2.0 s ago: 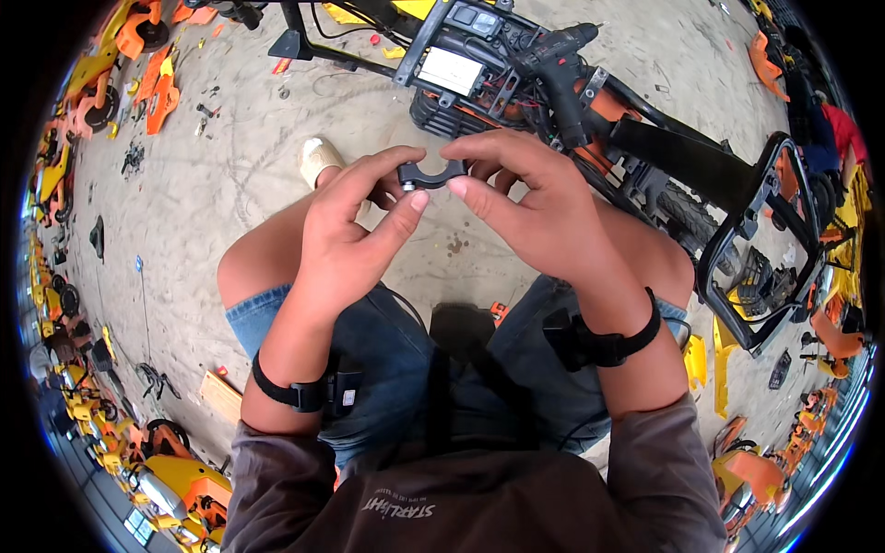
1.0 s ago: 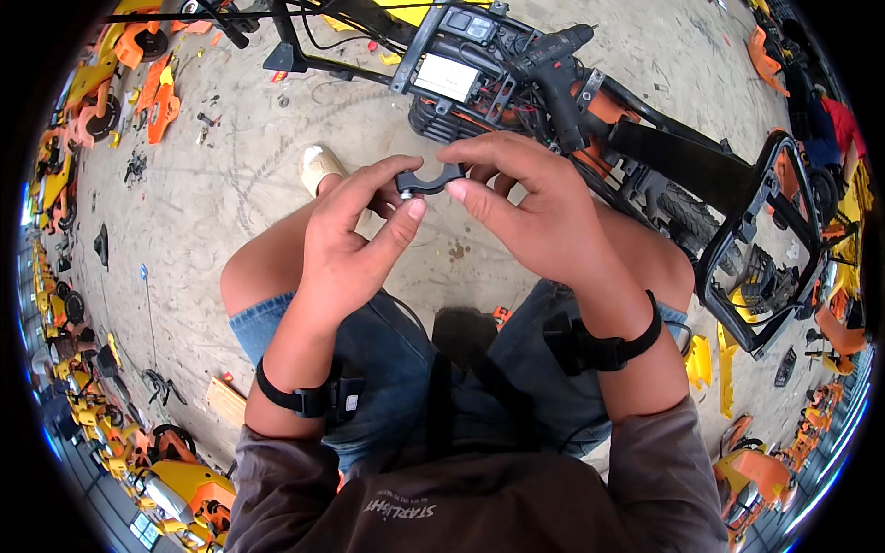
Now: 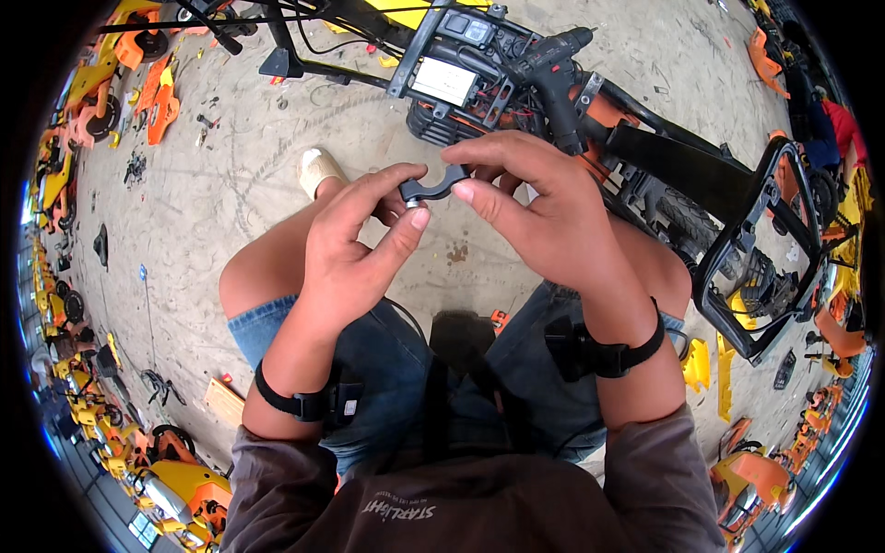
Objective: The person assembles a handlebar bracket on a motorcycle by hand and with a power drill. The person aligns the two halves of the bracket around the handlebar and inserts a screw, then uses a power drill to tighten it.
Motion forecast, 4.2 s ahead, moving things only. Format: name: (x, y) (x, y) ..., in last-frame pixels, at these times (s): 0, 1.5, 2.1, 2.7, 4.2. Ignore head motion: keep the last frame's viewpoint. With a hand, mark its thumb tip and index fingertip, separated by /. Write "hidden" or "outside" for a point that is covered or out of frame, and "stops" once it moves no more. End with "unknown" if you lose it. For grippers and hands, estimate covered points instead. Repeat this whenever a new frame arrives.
black half clamp with screws: (434, 188) (427, 170) (436, 191) (431, 206) (431, 273)
left hand: (425, 218)/(418, 174) (415, 194)/(415, 158) (422, 204)/(420, 161) (424, 239)/(407, 179) (414, 285)/(392, 270)
right hand: (468, 191)/(457, 155) (454, 190)/(448, 151) (461, 199)/(453, 167) (470, 219)/(459, 176) (446, 305)/(428, 261)

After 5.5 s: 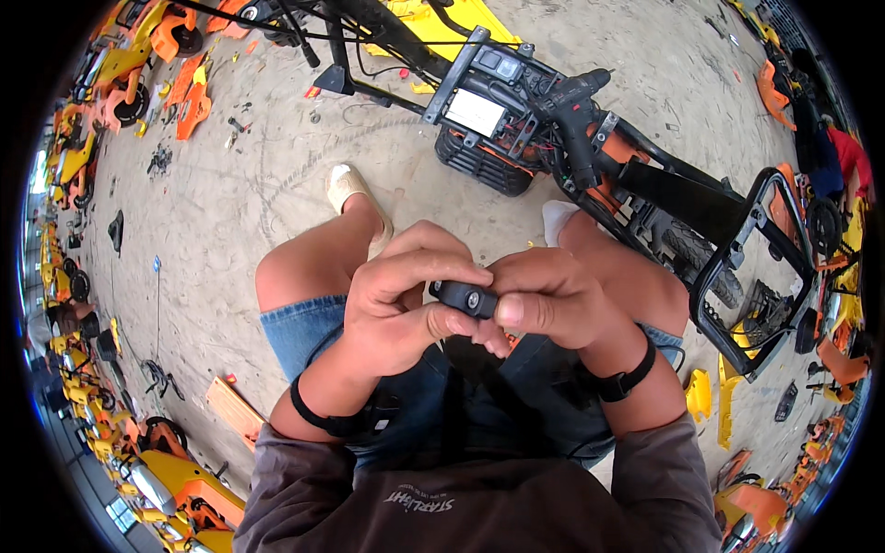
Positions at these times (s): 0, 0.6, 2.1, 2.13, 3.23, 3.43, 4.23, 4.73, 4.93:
black half clamp with screws: (463, 297) (459, 264) (436, 265) (440, 264) (430, 226) (434, 226) hidden hidden hidden
left hand: (478, 339)/(483, 277) (482, 292)/(478, 244) (461, 284)/(446, 239) (464, 286)/(450, 241) (409, 241)/(435, 214) (413, 239)/(438, 214) (261, 188)/(254, 162) unknown
right hand: (500, 310)/(489, 331) (480, 288)/(490, 265) (470, 275)/(453, 267) (472, 275)/(456, 267) (489, 236)/(476, 250) (476, 258)/(478, 244) (498, 189)/(494, 208) (511, 160)/(505, 179) (510, 157)/(505, 176)

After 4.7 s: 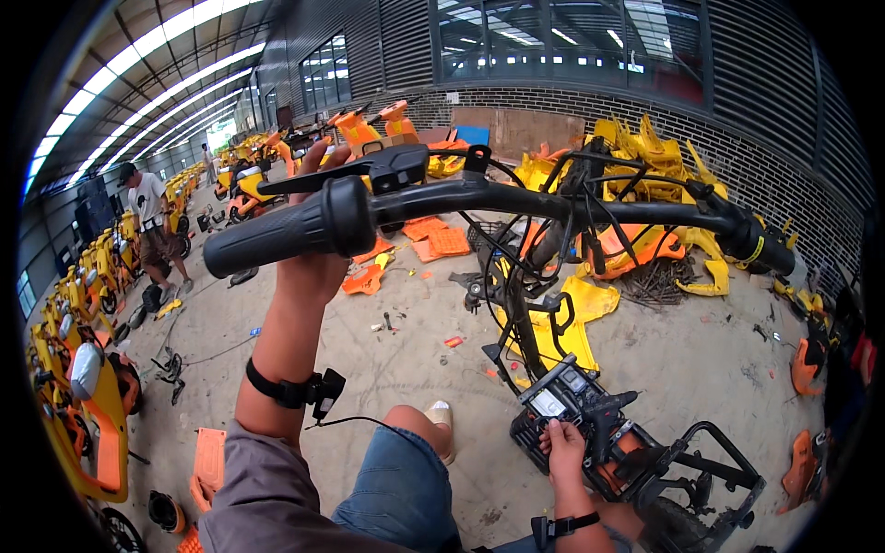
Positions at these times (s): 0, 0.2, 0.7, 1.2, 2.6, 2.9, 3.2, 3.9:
black brake lever assembly with cables: (384, 169) (392, 169) (417, 148) (364, 228) (407, 460) (504, 442) (496, 433) (501, 394)
left hand: (285, 196)/(325, 146) (267, 173)/(341, 119) (357, 111)/(377, 148) (331, 204)/(364, 194) (394, 462)/(404, 437) (487, 459)/(502, 454) (494, 447)/(468, 431) (489, 392)/(508, 376)
right hand: (556, 421)/(549, 431) (556, 420)/(550, 430) (559, 425)/(553, 435) (553, 427)/(548, 438) (556, 424)/(549, 433) (555, 428)/(552, 438) (558, 426)/(554, 434) (546, 437)/(555, 432)

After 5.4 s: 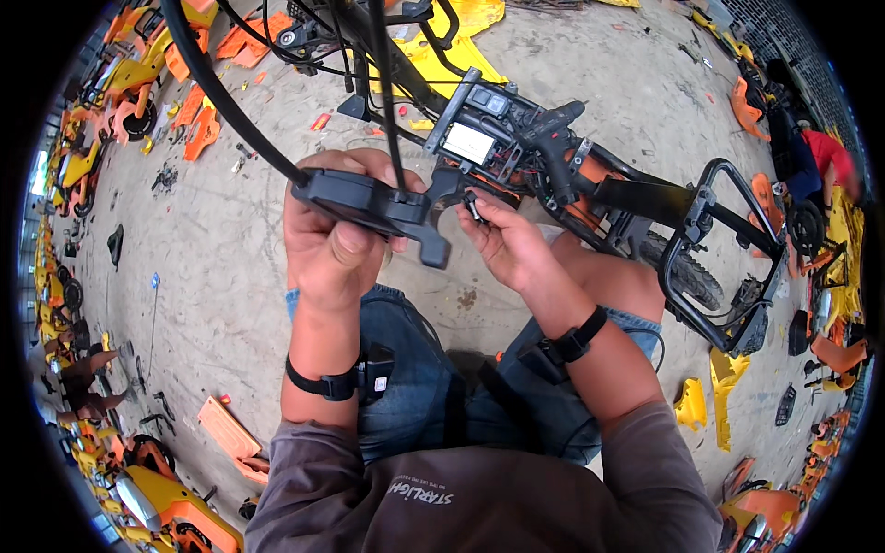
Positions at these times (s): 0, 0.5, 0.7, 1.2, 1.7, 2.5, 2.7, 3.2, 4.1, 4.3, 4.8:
black half clamp with screws: (473, 207) (471, 202) (484, 189) (504, 177) (489, 191) (471, 203) (467, 206) (459, 212) (494, 186) (513, 192) (596, 163)
black brake lever assembly with cables: (376, 206) (467, 430) outside (573, 357) (573, 357) (573, 357) (573, 357) (573, 357) (528, 411) (538, 412) (262, 214)
left hand: (355, 247)/(356, 158) (468, 484)/(425, 386) (298, 551)/(272, 474) (465, 242)/(472, 214) (497, 231)/(491, 212) (462, 218)/(456, 208) (451, 215)/(445, 202) (452, 217)/(448, 207) (575, 531)/(565, 265) (560, 536)/(578, 288) (266, 239)/(300, 245)
right hand: (483, 204)/(472, 193) (489, 196)/(477, 185) (496, 185)/(481, 174) (517, 178)/(500, 163) (487, 193)/(476, 179) (492, 204)/(468, 204) (526, 210)/(493, 210) (475, 204)/(459, 216) (508, 179)/(496, 166) (526, 172)/(514, 160) (608, 161)/(588, 144)

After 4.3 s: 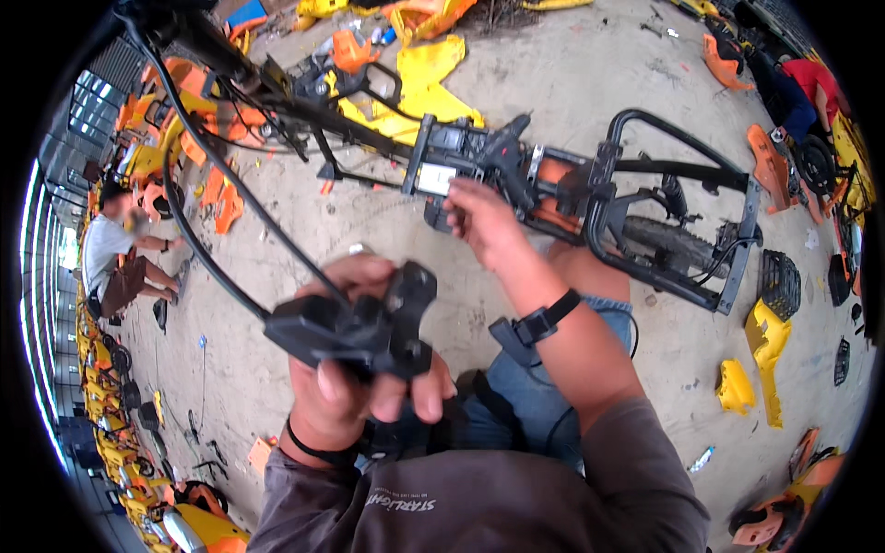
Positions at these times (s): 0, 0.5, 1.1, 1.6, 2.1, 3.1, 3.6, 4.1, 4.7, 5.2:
black half clamp with screws: (452, 207) (502, 161) (476, 186) hidden hidden (479, 222) stops
black brake lever assembly with cables: (353, 329) (247, 249) (254, 253) (252, 255) (252, 251) (241, 252) (248, 252) stops
left hand: (291, 369)/(366, 244) (244, 259)/(273, 267) (255, 266)/(284, 273) (249, 279)/(280, 279) (251, 272)/(279, 273) (239, 288)/(271, 287) (246, 281)/(275, 283) (245, 285)/(274, 286) (244, 290)/(273, 286) (251, 286)/(279, 282)
right hand: (454, 188)/(449, 181) (506, 155)/(495, 147) (478, 170)/(466, 173) (422, 311)/(412, 305) (424, 295)/(410, 275) (460, 209)/(461, 205) (457, 211)/(459, 207) (468, 212)/(460, 209) stops

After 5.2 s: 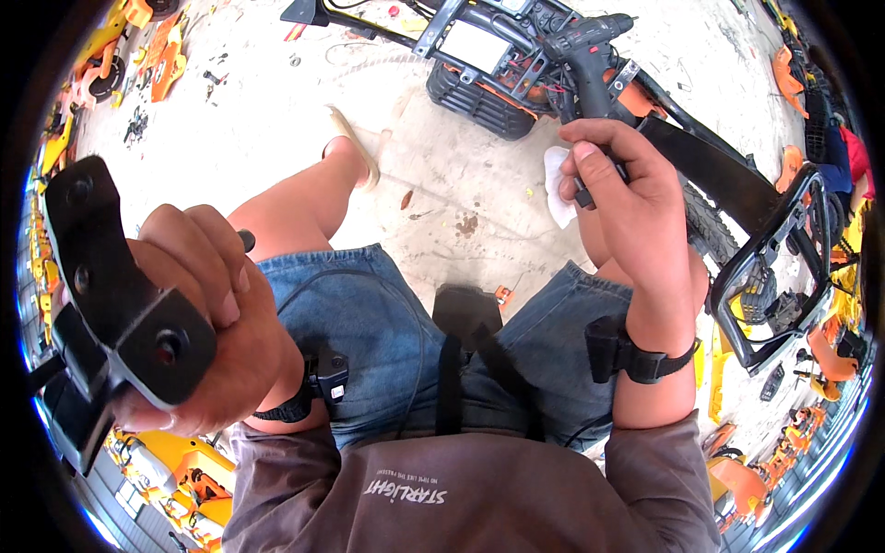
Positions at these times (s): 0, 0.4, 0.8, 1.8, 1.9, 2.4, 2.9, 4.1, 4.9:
black half clamp with screws: (597, 184) (586, 164) (602, 142) (609, 127) (598, 125) (581, 92) (566, 103) (574, 117) (573, 120)
black brake lever assembly with cables: (105, 332) (114, 333) (157, 257) (164, 9) (189, 6) (165, 16) (140, 85) (141, 203) (169, 116)
left hand: (147, 460)/(188, 344) (132, 478)/(181, 342) (135, 436)/(130, 180) (39, 288)/(269, 108) (44, 254)/(275, 24) (43, 272)/outside (40, 327)/outside (56, 377)/(249, 55) (88, 338)/(228, 31)
right hand: (583, 149)/(565, 137) (591, 138)/(574, 119) (619, 118)/(593, 100) (627, 107)/(606, 85) (621, 110)/(600, 86) (608, 80)/(582, 76) (590, 88)/(563, 91) (576, 120)/(569, 103) (578, 126)/(578, 107)

